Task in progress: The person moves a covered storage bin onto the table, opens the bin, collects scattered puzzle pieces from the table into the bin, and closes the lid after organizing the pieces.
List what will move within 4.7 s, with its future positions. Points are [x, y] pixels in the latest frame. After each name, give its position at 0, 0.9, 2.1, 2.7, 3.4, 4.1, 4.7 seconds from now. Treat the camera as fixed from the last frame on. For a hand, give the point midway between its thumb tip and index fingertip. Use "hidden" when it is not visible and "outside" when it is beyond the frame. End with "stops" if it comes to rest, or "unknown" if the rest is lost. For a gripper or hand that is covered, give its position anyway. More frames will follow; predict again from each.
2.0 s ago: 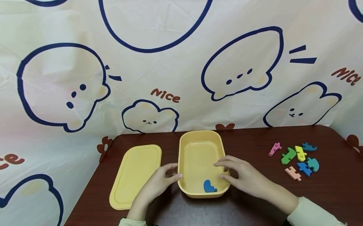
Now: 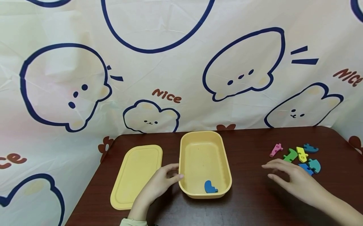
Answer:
peach puzzle piece: [294, 174] [294, 174] [294, 174] [294, 174] [294, 174] [292, 171] [287, 173]
right hand: [261, 171] [279, 170] [291, 173] [288, 173] [288, 175] [287, 172] [281, 173]

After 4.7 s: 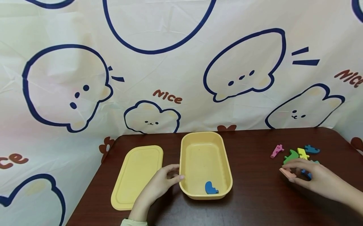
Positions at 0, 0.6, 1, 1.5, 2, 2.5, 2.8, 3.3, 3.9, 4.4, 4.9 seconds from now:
peach puzzle piece: [288, 174] [280, 174] [276, 172] [268, 171] [259, 171] [251, 170] [243, 170] [235, 170] [227, 171] [219, 172] [213, 172]
right hand: [282, 174] [274, 175] [269, 173] [262, 174] [253, 174] [246, 173] [238, 173] [230, 173] [223, 173] [214, 173] [208, 174]

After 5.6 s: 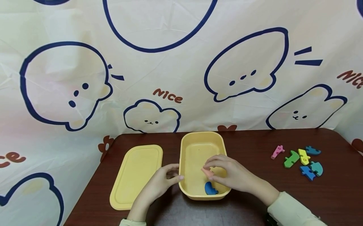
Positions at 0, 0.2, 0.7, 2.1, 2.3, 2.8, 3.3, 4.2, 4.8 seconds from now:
right hand: [203, 174] [202, 173] [201, 172] [201, 170] [202, 169] [208, 166] [217, 164] [231, 160] [240, 159]

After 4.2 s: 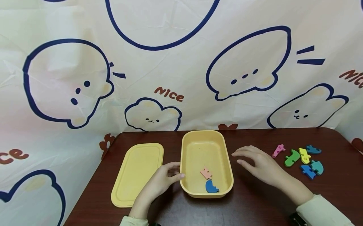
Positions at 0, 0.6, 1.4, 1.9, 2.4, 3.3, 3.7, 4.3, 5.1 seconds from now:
right hand: [232, 158] [241, 158] [251, 154] [258, 153] [265, 151] [271, 150] [272, 149] [271, 150] [268, 151]

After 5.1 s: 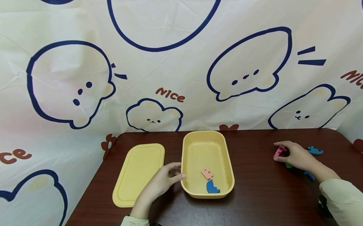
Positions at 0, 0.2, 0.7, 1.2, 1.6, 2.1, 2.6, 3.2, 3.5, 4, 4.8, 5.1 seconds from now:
bright pink puzzle piece: [279, 151] [279, 151] [279, 152] [274, 151] [267, 149] [260, 148] [253, 148] [246, 150] [241, 151] [234, 152] [225, 159] [222, 161]
right hand: [269, 151] [270, 152] [270, 152] [266, 151] [259, 149] [252, 147] [247, 148] [239, 150] [234, 151] [228, 152] [219, 159] [216, 162]

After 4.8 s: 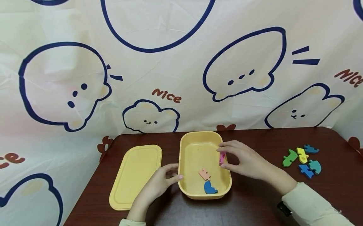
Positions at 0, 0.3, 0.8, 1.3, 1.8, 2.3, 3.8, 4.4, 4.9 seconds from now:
bright pink puzzle piece: [222, 159] [219, 161] [217, 165] [216, 168] [216, 169] [215, 171] stops
right hand: [216, 160] [213, 163] [211, 166] [209, 169] [209, 170] [209, 170] [222, 163] [231, 162] [239, 163]

